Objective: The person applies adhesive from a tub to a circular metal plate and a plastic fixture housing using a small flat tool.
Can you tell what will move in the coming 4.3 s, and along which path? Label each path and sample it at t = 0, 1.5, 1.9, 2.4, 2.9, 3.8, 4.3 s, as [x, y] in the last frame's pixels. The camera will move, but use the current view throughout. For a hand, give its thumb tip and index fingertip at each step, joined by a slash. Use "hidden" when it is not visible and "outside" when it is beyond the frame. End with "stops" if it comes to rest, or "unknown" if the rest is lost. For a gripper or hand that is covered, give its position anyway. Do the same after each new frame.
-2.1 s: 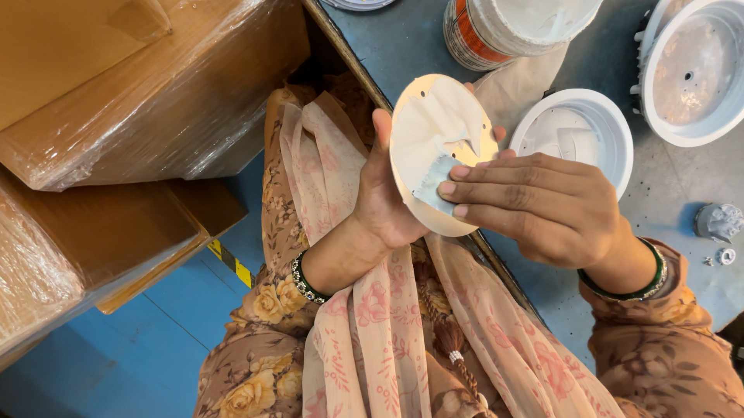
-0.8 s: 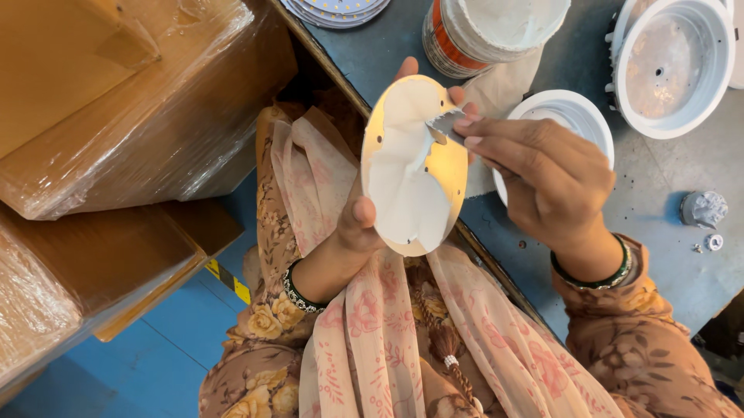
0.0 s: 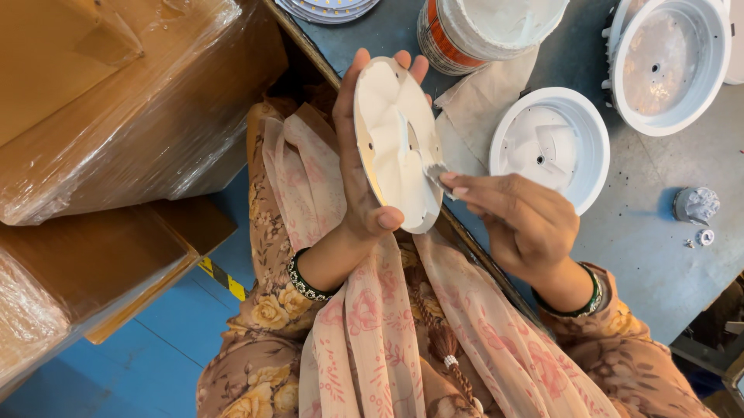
small flat metal scraper: [442, 179] [449, 122] [422, 175] [472, 155] [466, 208] [684, 221] [652, 192]
round metal LED plate: [398, 145] [421, 169] [412, 152] [422, 160] [438, 136] [543, 174] [535, 162]
left hand: [390, 223]/[355, 58] [394, 241]/[405, 78] [392, 222]/[389, 66] [387, 225]/[408, 63] [422, 201]/[410, 50] [520, 232]/[595, 152] [488, 219]/[513, 192]
right hand: [481, 197]/[466, 186] [496, 134]/[490, 120] [482, 183]/[459, 174] [510, 157]/[503, 147] [505, 219]/[495, 208] [701, 239]/[694, 227] [668, 209]/[668, 203]

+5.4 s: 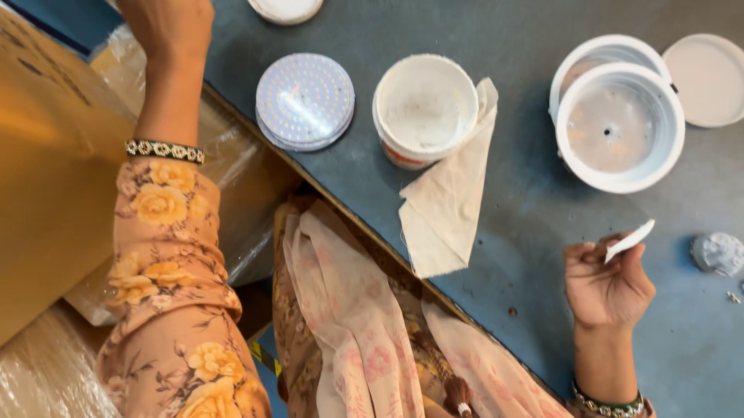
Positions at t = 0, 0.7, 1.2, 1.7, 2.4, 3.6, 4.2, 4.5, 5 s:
small flat metal scraper: [628, 243] [615, 244] [582, 253] [722, 306] [542, 246] [501, 228] [497, 278] [517, 236] [504, 240]
round white fixture housing: [618, 128] [618, 128] [618, 128] [651, 151] [515, 262] [521, 254] [523, 254] [520, 259] [512, 256]
right hand: [642, 247]/[637, 248] [627, 249]/[623, 247] [605, 263]/[601, 256] [714, 309]/[728, 311] [563, 269]/[560, 251] [527, 250]/[503, 239] [517, 311]/[493, 297] [539, 260]/[528, 246] [519, 257]/[506, 241]

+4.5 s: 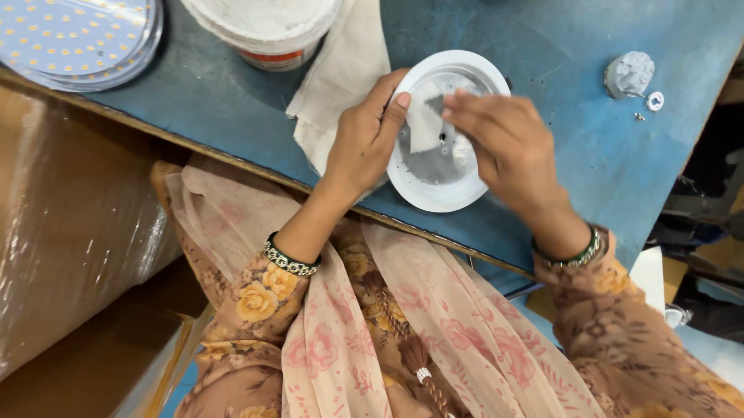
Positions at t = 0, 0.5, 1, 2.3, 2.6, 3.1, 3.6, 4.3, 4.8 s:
small flat metal scraper: [439, 106] [427, 115] [424, 171] [445, 128] [449, 94] [418, 164] [460, 88] [428, 132] [470, 100]
right hand: [466, 125]/[453, 113] [447, 129]/[429, 115] [457, 199]/[427, 186] [459, 143]/[445, 127] [467, 113]/[453, 102] [441, 173]/[420, 169] [481, 99]/[467, 91] [460, 140]/[435, 131] [493, 113]/[478, 106]

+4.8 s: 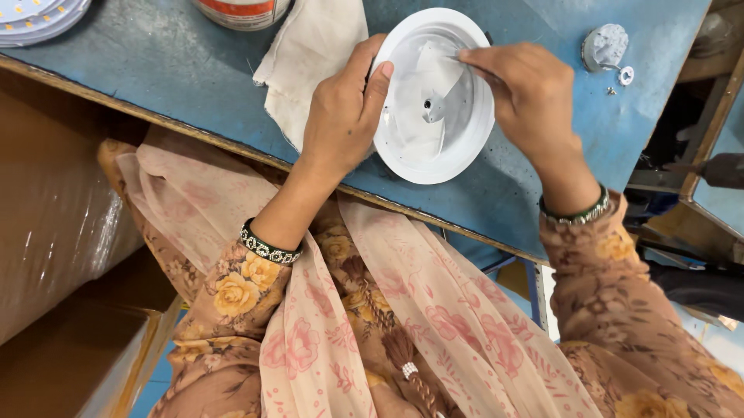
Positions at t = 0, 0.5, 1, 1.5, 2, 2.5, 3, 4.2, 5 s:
small flat metal scraper: [458, 59] [453, 123] [448, 59] [435, 131] [457, 119] [516, 82] [517, 87] [293, 198] [335, 147]
round metal LED plate: [23, 7] [23, 7] [23, 7] [23, 7] [23, 7] [23, 7] outside [220, 188] [181, 175]
left hand: [387, 65]/[390, 38] [382, 58]/[387, 32] [378, 57]/[380, 29] [377, 55]/[381, 28] [384, 56]/[383, 31] [111, 10]/outside outside [188, 254]/[201, 72] [122, 233]/[168, 81]
right hand: [481, 74]/[467, 65] [481, 144]/[457, 129] [474, 71]/[462, 62] [468, 140]/[444, 126] [490, 131]/[486, 117] [529, 88]/[525, 70] [532, 93]/[529, 78] [323, 211]/[306, 206] [364, 155]/[353, 144]

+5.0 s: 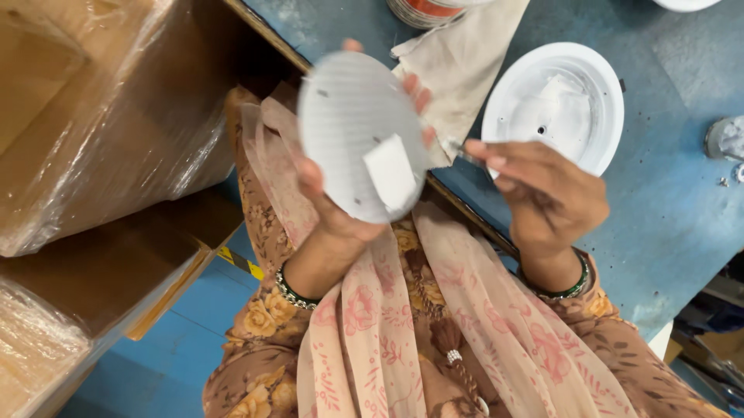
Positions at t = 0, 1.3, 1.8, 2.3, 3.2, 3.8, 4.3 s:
small flat metal scraper: [467, 154] [447, 132] [420, 188] [428, 199] [432, 222] [429, 167] [421, 151]
round metal LED plate: [362, 137] [403, 169] [392, 162] [386, 157] [372, 141] [377, 167] [376, 167]
left hand: [305, 166]/[351, 61] [364, 207]/[405, 85] [355, 193]/[394, 79] [342, 186]/[380, 71] [319, 146]/[355, 69] [336, 207]/[371, 75] [318, 195]/[374, 75]
right hand: [489, 169]/[486, 157] [460, 135]/[448, 122] [444, 196]/[433, 188] [450, 199]/[438, 193] [462, 214]/[446, 217] [453, 169]/[443, 168] [438, 173]/[434, 168]

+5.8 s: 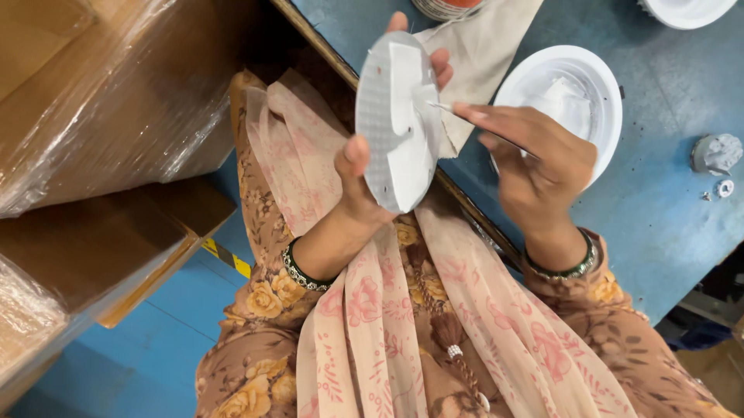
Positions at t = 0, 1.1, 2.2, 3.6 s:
small flat metal scraper: [463, 115] [438, 112] [464, 114] hidden
round metal LED plate: [398, 122] [418, 117] [420, 133] [408, 130]
left hand: [353, 144]/[397, 39] [401, 163]/[403, 33] [377, 149]/[419, 42] [360, 166]/[414, 32]
right hand: [495, 131]/[485, 120] [465, 121]/[456, 103] [495, 130]/[487, 124] [482, 148]/[473, 137]

